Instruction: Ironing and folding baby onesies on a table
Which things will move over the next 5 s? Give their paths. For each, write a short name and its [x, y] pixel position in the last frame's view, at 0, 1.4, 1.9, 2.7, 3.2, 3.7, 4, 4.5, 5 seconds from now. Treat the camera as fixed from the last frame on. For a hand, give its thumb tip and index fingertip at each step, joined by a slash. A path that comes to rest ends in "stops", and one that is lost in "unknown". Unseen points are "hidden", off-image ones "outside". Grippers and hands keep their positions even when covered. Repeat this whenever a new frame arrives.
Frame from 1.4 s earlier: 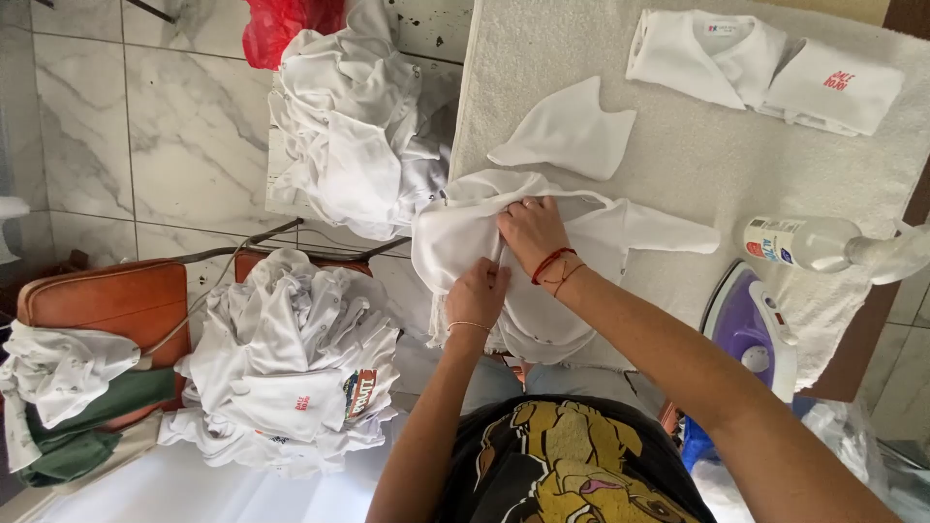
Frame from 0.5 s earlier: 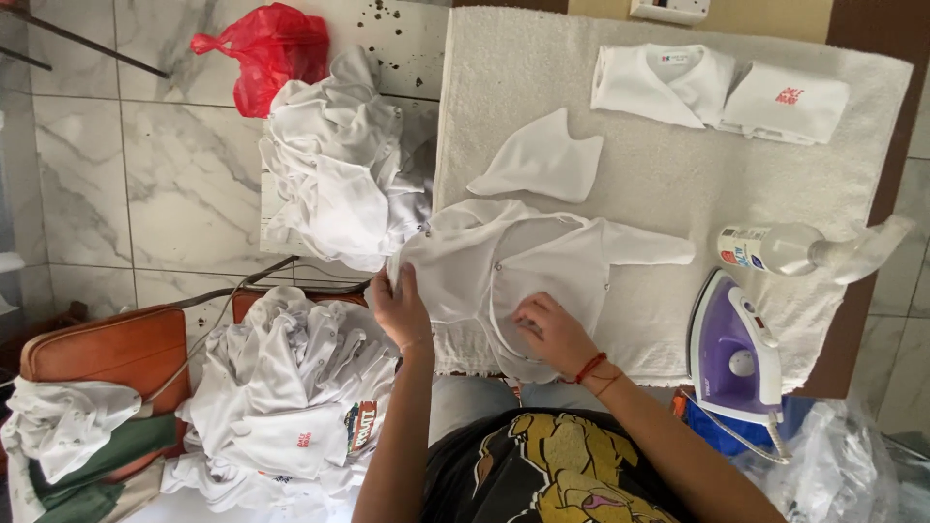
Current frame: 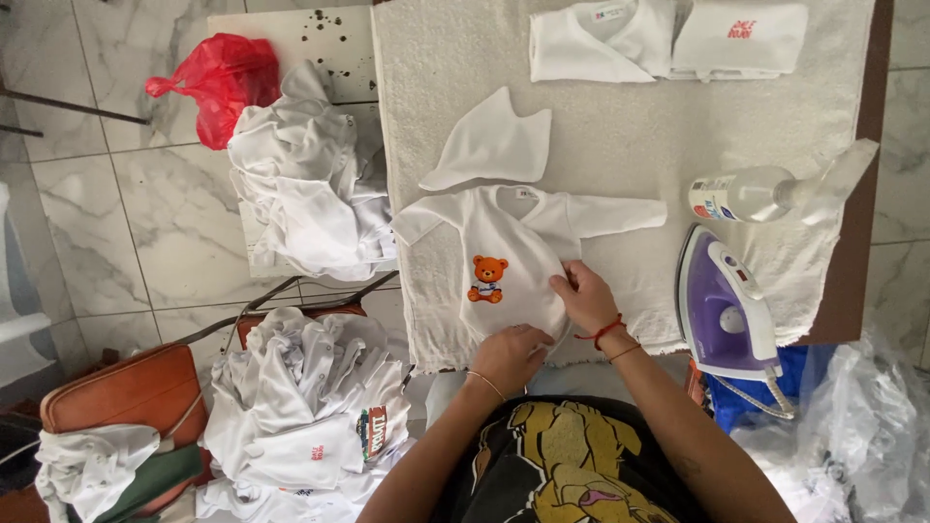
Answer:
white onesie with teddy bear print: [520, 269] [523, 270] [521, 271] [530, 251] [531, 242] stops
left hand: [543, 350]/[547, 343] [566, 256]/[560, 251] [568, 237]/[569, 239] [462, 193]/[458, 185] [524, 352]/[515, 324] [522, 335]/[520, 323] [519, 330]/[512, 326] [517, 333]/[505, 328] [511, 315]/[515, 318]
right hand: [551, 276]/[554, 273] [576, 253]/[577, 251] [581, 251]/[583, 245] [631, 204]/[621, 207] [533, 344]/[542, 342] [544, 328]/[536, 325] [536, 325]/[537, 325] [540, 325]/[546, 315] [543, 327]/[545, 318]

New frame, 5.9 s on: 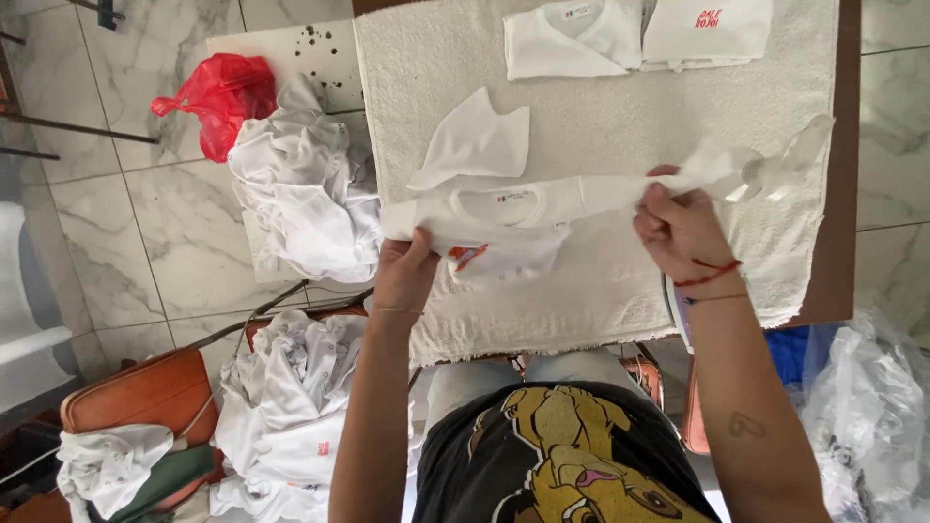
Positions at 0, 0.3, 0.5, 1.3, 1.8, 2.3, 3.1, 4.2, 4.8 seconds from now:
white onesie with teddy bear print: [509, 232] [504, 280] [511, 269] [505, 251] [505, 249] [511, 256] [524, 305] [518, 262] [515, 260]
left hand: [426, 230]/[429, 211] [418, 360]/[415, 358] [424, 344]/[437, 340] [507, 287]/[517, 277] [528, 338]/[527, 296] [488, 314]/[501, 307] [444, 256]/[452, 260] [556, 244]/[564, 231] [568, 247]/[568, 240]
right hand: [646, 189]/[650, 187] [688, 322]/[669, 321] [657, 310]/[629, 310] [542, 332]/[524, 332] [555, 295]/[555, 284] [573, 255]/[577, 248] [586, 256]/[586, 263] [590, 247]/[585, 242] [581, 247]/[578, 239]

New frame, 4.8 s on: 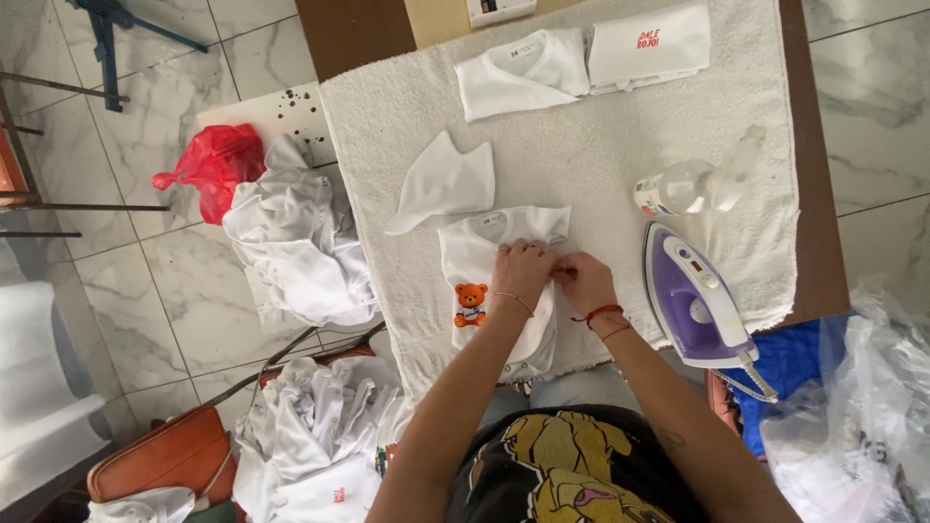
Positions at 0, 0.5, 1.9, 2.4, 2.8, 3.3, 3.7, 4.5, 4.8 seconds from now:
white onesie with teddy bear print: [497, 291] [498, 288] [494, 269] [484, 290] [476, 287] stops
left hand: [547, 271]/[546, 265] [548, 250]/[550, 258] [420, 309]/[401, 301] [452, 365]/[460, 371] [458, 350]/[465, 342] [483, 352]/[472, 355] [493, 364]/[484, 354] [447, 275]/[430, 262] [438, 273]/[425, 262]
right hand: [558, 271]/[555, 262] [560, 272]/[558, 263] [627, 249]/[644, 216] [592, 330]/[596, 317] [490, 351]/[484, 331] [529, 353]/[523, 345] [512, 353]/[509, 345] [483, 257]/[505, 238] [490, 251]/[512, 243]

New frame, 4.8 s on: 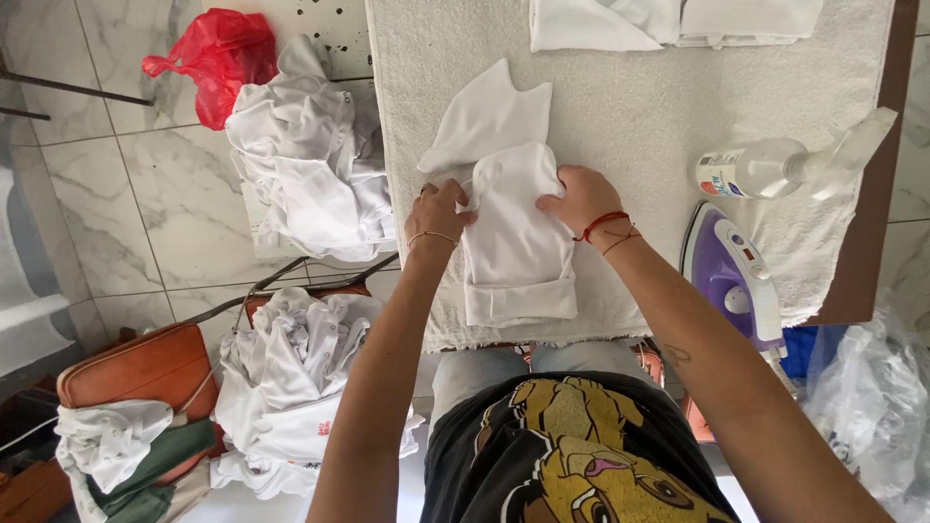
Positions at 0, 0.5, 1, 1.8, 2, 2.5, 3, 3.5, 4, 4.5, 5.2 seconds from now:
white onesie with teddy bear print: [519, 235] [521, 237] [519, 237] [517, 268] [512, 264] [519, 262] [519, 299] [521, 290] [512, 271] [505, 281] [518, 277]
left hand: [473, 219]/[460, 205] [491, 224]/[471, 209] [488, 207]/[472, 184] [459, 238]/[466, 227] [450, 232]/[456, 229] [497, 227]/[486, 204] [476, 319]/[494, 313] [484, 299]/[474, 285] [465, 293]/[454, 288] [475, 281]/[468, 274] [495, 297]/[473, 259]
right hand: [538, 203]/[562, 198] [545, 191]/[537, 172] [539, 195]/[554, 183] [556, 229]/[553, 221] [563, 226]/[561, 225] [546, 224]/[561, 203] [554, 324]/[552, 315] [556, 297]/[564, 284] [561, 279]/[579, 272] [545, 275]/[548, 268] [554, 299]/[556, 287]

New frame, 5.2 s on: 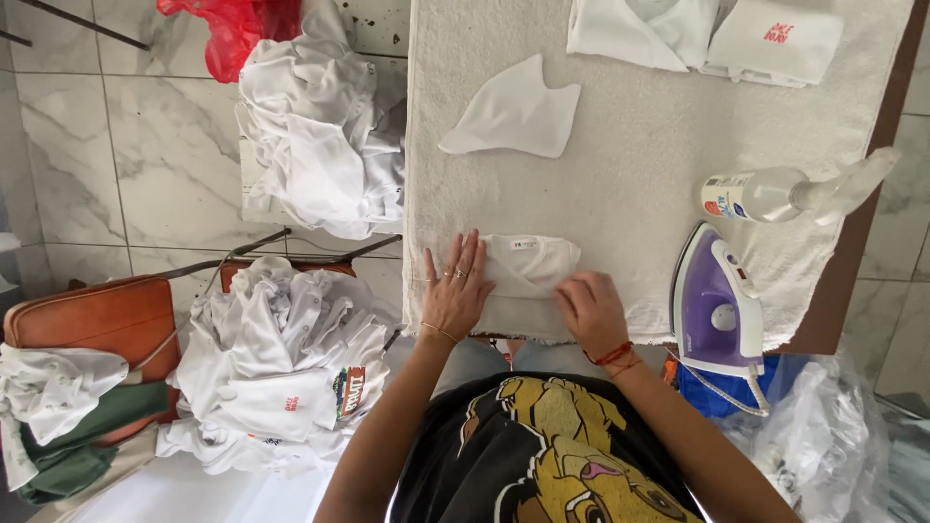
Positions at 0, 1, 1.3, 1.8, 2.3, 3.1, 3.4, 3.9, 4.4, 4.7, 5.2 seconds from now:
white onesie with teddy bear print: [523, 266] [519, 267] [603, 155] [647, 17] stops
white baby hat with red lettering: [516, 112] [516, 112] [516, 112] [528, 116] [528, 113] [557, 223] [544, 220] [544, 220] [544, 220] [557, 223] [662, 227]
purple and white steam iron: [718, 299] [718, 299] [718, 299] [718, 299] [718, 299] [706, 299] [635, 280] [569, 259] [571, 271] [649, 273] [712, 295]
left hand: [499, 282]/[484, 241] [497, 273]/[471, 277] [552, 159]/[525, 159] [532, 97]/[536, 66] [491, 142]/[474, 129] [516, 244]/[506, 212] [472, 254]/[463, 223] [430, 270]/[415, 245] [451, 253]/[448, 234] [536, 247]/[506, 228] [643, 249]/[649, 217]
right hand: [554, 292]/[559, 281] [550, 261]/[568, 264] [646, 148]/[667, 146] [690, 55]/[733, 30] [569, 121]/[579, 123] [721, 297]/[768, 280] [628, 275]/[647, 246] [552, 278]/[544, 252] [556, 298]/[547, 267] [653, 256]/[676, 237] [763, 254]/[773, 215]

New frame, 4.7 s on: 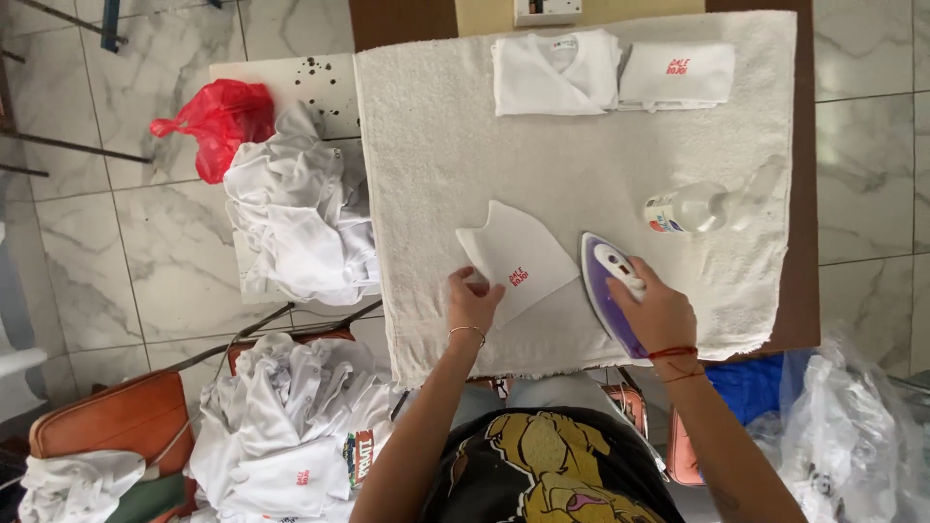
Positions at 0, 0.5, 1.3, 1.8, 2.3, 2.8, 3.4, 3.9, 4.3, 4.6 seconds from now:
white baby hat with red lettering: [516, 263] [592, 257] [702, 75] [684, 89] stops
purple and white steam iron: [618, 293] [680, 305] stops
white long-sleeved snap onesie: hidden hidden hidden hidden [267, 239] [201, 253] [407, 302] [509, 270] [520, 268] [524, 263]
left hand: [502, 288]/[474, 274] [569, 282]/[574, 251] [683, 52]/[659, 32] [414, 267]/[405, 256] [335, 256]/[296, 253] [211, 293]/[211, 282] [142, 236]/[163, 204] [429, 335]/[438, 341] [499, 285]/[507, 281] [505, 341]/[513, 340]
right hand: [603, 281]/[624, 259] [676, 269]/[683, 232] [770, 39]/[771, 29] [826, 147]/[832, 132] [357, 386]/[343, 374] [310, 317]/[279, 286] [579, 272]/[593, 241] [580, 357]/[571, 361] [568, 272]/[591, 240] [569, 338]/[553, 327]

